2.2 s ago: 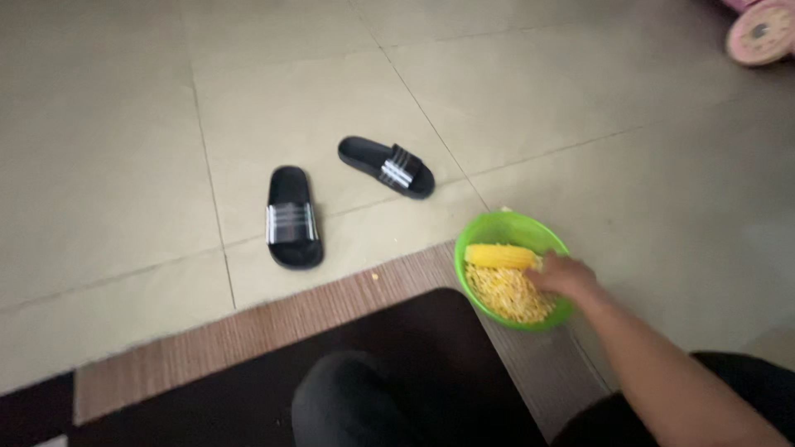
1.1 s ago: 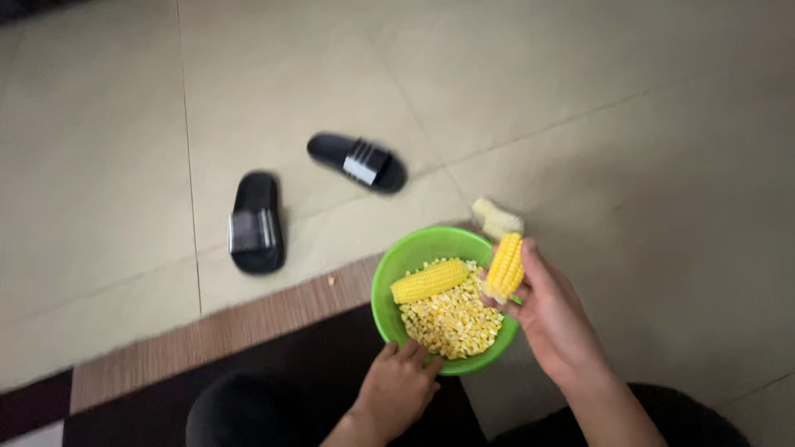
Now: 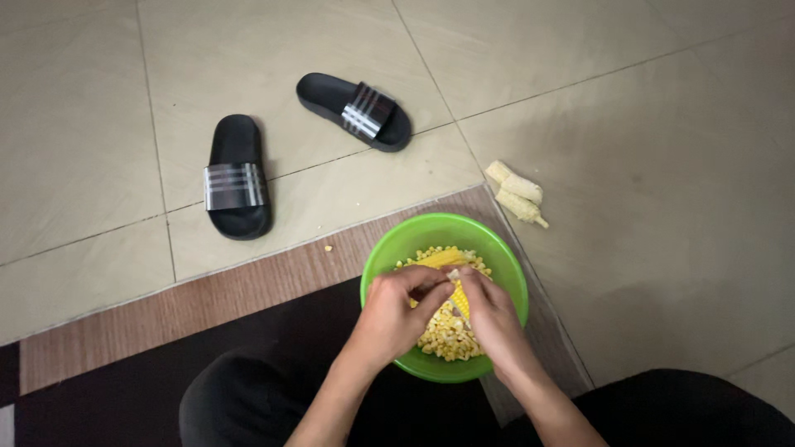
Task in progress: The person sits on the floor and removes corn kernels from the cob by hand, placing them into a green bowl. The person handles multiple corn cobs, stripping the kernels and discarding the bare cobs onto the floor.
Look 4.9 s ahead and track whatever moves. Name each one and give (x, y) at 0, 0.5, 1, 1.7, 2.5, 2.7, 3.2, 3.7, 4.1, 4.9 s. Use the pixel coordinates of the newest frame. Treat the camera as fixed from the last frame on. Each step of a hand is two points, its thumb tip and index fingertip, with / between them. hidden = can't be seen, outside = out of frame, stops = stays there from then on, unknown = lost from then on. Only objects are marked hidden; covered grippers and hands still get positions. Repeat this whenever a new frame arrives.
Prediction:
short partly shelled corn cob: (458, 296) (446, 304) (445, 292) (434, 296) (433, 298) (438, 297) (442, 296) (438, 291) (429, 292) (439, 293)
left hand: (453, 288)/(452, 285) (430, 289)/(435, 283) (430, 296)/(435, 286) (415, 294)/(425, 305) (415, 297)/(419, 297) (418, 297)/(427, 293) (429, 292)/(431, 291) (431, 293)/(428, 295) (425, 301)/(423, 300) (427, 288)/(428, 292)
right hand: (464, 269)/(441, 271) (446, 269)/(430, 294) (455, 268)/(433, 259) (449, 270)/(420, 270) (447, 269)/(419, 272) (454, 266)/(424, 265) (459, 264)/(428, 264) (452, 261)/(431, 262) (435, 266)/(418, 266) (456, 262)/(429, 263)

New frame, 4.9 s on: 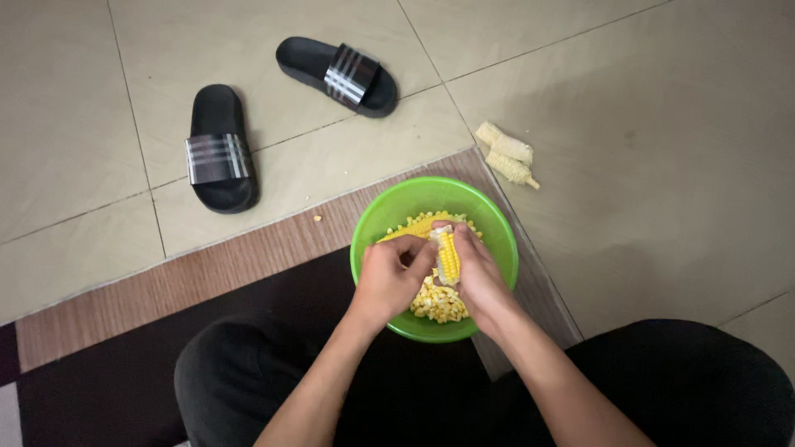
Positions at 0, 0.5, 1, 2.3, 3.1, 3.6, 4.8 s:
left hand: (434, 249)/(435, 254) (434, 257)/(439, 252) (433, 263)/(429, 263) (432, 266)/(431, 265) (437, 254)/(437, 255) (439, 263)/(438, 261) (427, 266)/(428, 271)
right hand: (465, 224)/(437, 225) (467, 224)/(441, 224) (447, 227)/(426, 225) (446, 222)/(427, 219) (469, 225)/(441, 220) (453, 220)/(443, 215) (435, 223)/(438, 223)

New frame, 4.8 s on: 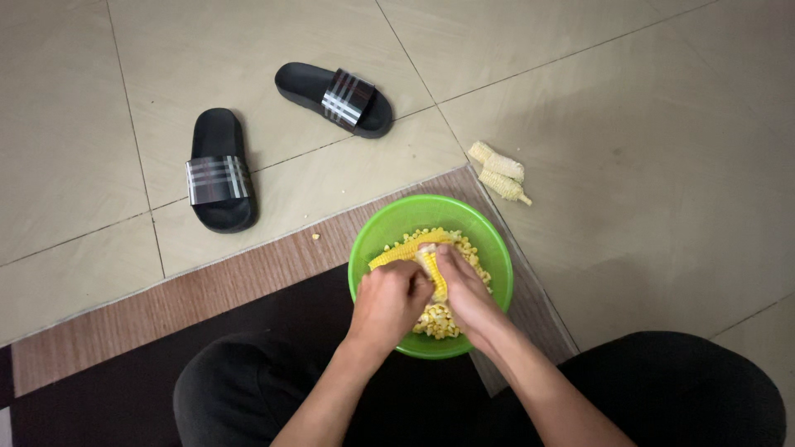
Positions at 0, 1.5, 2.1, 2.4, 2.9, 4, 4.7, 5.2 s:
short partly shelled corn cob: (434, 272) (441, 266) stops
left hand: (422, 281)/(423, 286) (431, 279)/(433, 284) (432, 278)/(429, 273) (439, 284)/(432, 285) (433, 279)/(432, 288) (430, 281)/(432, 280) (440, 290)/(431, 281) (434, 284)/(432, 283)
right hand: (427, 239)/(432, 239) (454, 243)/(437, 236) (465, 239)/(446, 235) (438, 239)/(436, 235) (451, 245)/(434, 241) stops

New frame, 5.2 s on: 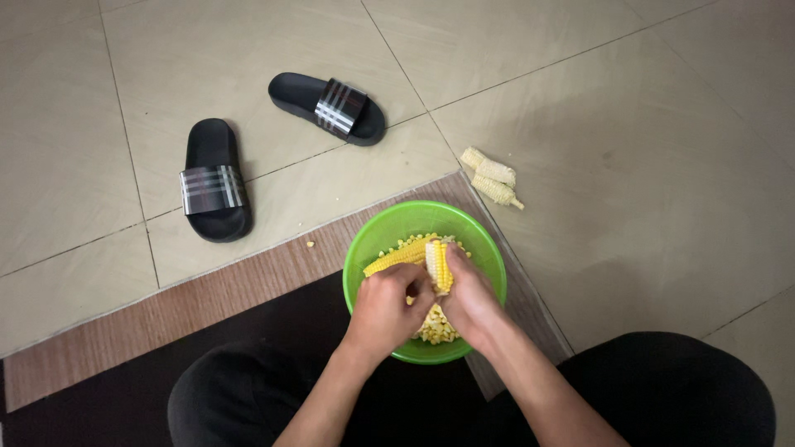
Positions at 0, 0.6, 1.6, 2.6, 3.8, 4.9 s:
short partly shelled corn cob: (439, 267) (446, 263) (441, 263) (429, 280) (433, 278) (436, 278)
left hand: (429, 290)/(428, 288) (433, 290)/(429, 286) (430, 287)/(430, 287) (419, 264)/(422, 269) (418, 276)/(426, 274) (429, 282)/(427, 280)
right hand: (449, 250)/(433, 245) (458, 241)/(445, 236) (453, 244)/(436, 240) (440, 251)/(418, 256) (443, 251)/(420, 250) (443, 247)/(439, 245)

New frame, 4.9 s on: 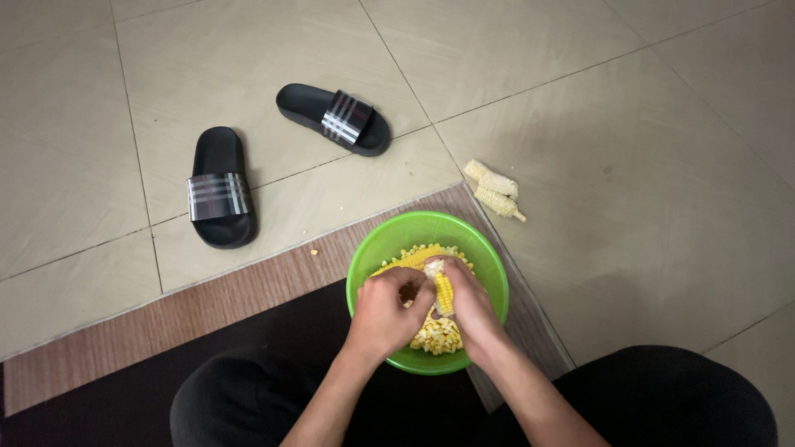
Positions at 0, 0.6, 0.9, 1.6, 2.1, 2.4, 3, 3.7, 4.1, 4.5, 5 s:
right hand: (447, 256)/(442, 254) (445, 262)/(421, 265) (453, 258)/(428, 259) (441, 252)/(445, 250) (452, 257)/(443, 261) (443, 259)/(447, 258) (454, 255)/(428, 265) (444, 254)/(446, 257) (454, 253)/(429, 264) (428, 249)/(437, 251) (454, 251)/(432, 256)

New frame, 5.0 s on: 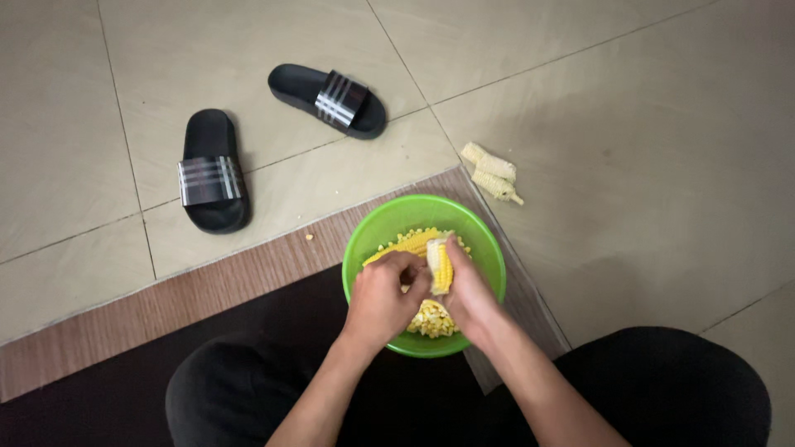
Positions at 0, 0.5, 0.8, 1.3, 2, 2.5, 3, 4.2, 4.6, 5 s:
left hand: (427, 275)/(425, 269) (431, 280)/(421, 283) (418, 279)/(420, 279) (433, 282)/(426, 280) (423, 280)/(424, 280) (436, 281)/(431, 282) (424, 283)/(425, 284) (419, 280)/(422, 279) (430, 279)/(427, 276) (425, 257)/(417, 273)
right hand: (449, 236)/(426, 241) (432, 234)/(435, 229) (435, 240)/(431, 240) (433, 229)/(438, 230) (444, 239)/(437, 239) (456, 236)/(440, 237) (442, 236)/(439, 236) (450, 238)/(429, 239) (459, 236)/(433, 238) (436, 244)/(424, 239)

